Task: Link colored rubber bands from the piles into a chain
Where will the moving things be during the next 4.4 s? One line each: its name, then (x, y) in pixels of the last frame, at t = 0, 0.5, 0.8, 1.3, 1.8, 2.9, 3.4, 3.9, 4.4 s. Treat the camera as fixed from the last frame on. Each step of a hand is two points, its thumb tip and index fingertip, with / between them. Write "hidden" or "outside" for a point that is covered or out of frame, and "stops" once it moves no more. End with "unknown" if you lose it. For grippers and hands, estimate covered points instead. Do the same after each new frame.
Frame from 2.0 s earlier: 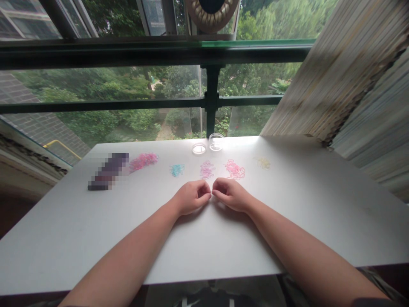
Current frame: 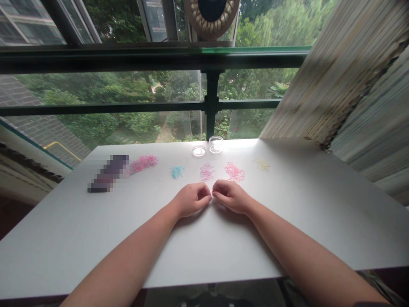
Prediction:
yellow rubber band: (212, 195) (212, 196) (213, 196) (240, 168) (262, 164) (264, 164) hidden hidden hidden
right hand: (216, 195)/(216, 197) (216, 195)/(216, 197) (217, 195)/(216, 197) (243, 171)/(242, 172) (266, 163)/(263, 164) (269, 164)/(265, 163) (274, 162)/(267, 160) (227, 189)/(220, 189) (229, 193)/(225, 195)

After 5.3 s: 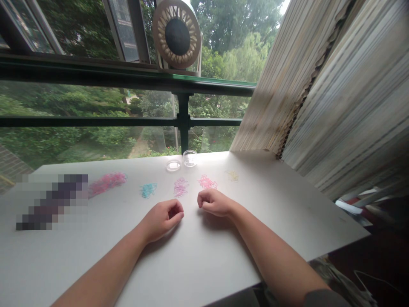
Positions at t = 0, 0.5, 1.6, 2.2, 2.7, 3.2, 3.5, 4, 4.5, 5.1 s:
pink rubber band: hidden hidden hidden hidden hidden (109, 190) (105, 191) (105, 191) (118, 190) (187, 217)
left hand: (182, 214)/(181, 217) (182, 214)/(181, 217) (182, 215)/(181, 217) (134, 193)/(130, 188) (108, 199)/(105, 194) (109, 192)/(109, 191) (104, 191)/(105, 192) (102, 190)/(105, 190) (117, 190)/(120, 191) (184, 221)/(186, 220)
right hand: (205, 207)/(202, 209) (207, 207)/(206, 208) (207, 206)/(206, 208) (207, 208)/(203, 208) (206, 209)/(204, 210) (205, 209)/(203, 210) (205, 208)/(203, 208) (205, 208)/(204, 209) (205, 209)/(203, 210) (192, 216)/(192, 214)

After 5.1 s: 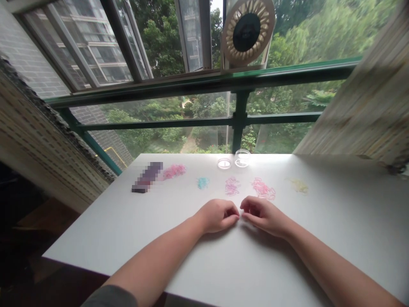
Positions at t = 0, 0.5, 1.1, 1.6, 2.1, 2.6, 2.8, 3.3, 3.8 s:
pink rubber band: (240, 216) (241, 217) (240, 217) (240, 215) (238, 207) stops
left hand: (237, 218)/(238, 218) (238, 219)/(239, 217) (238, 219)/(240, 218) (237, 217)/(237, 216) (236, 209)/(237, 207) (238, 206)/(236, 205) stops
right hand: (245, 216)/(244, 214) (242, 215)/(244, 218) (245, 216)/(245, 218) (246, 214)/(246, 217) (242, 211)/(243, 213) stops

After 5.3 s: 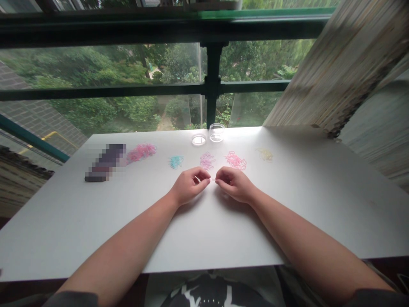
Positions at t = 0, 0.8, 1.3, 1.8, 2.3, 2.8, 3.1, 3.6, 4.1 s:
purple rubber band: (210, 180) (207, 176) (202, 166) (202, 166) hidden hidden hidden hidden hidden
left hand: (210, 182)/(209, 180) (204, 176)/(206, 176) (199, 167)/(201, 166) (200, 167)/(203, 166) (199, 169)/(202, 165) (193, 168)/(197, 162) (143, 159)/(143, 156) (139, 167)/(136, 161) (143, 165)/(143, 161)

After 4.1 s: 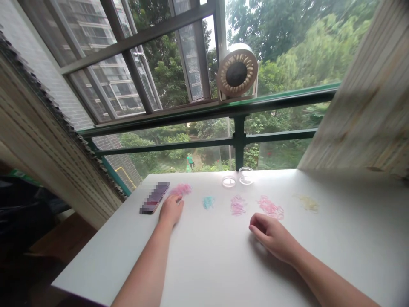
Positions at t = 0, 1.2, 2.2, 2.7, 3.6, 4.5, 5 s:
blue rubber band: hidden (186, 198) (243, 229) (242, 230) (242, 231) (242, 231) (202, 202)
left hand: (182, 202)/(182, 197) (187, 197)/(184, 196) (241, 231)/(240, 228) (239, 231)/(239, 227) (238, 231)/(239, 227) (239, 233)/(241, 233) (202, 203)/(204, 202)
right hand: (252, 227)/(255, 233) (252, 229)/(255, 234) (248, 234)/(245, 231) (251, 234)/(250, 235) stops

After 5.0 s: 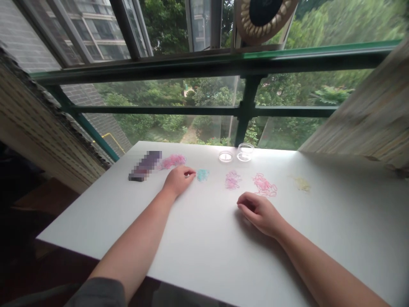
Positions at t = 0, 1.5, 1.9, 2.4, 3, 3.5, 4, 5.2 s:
left hand: (195, 175)/(197, 175) (196, 176)/(201, 168) (197, 177)/(203, 171) (200, 178)/(202, 177) (197, 177)/(198, 176) (195, 173)/(197, 171) (192, 175)/(194, 171) (194, 174)/(196, 173)

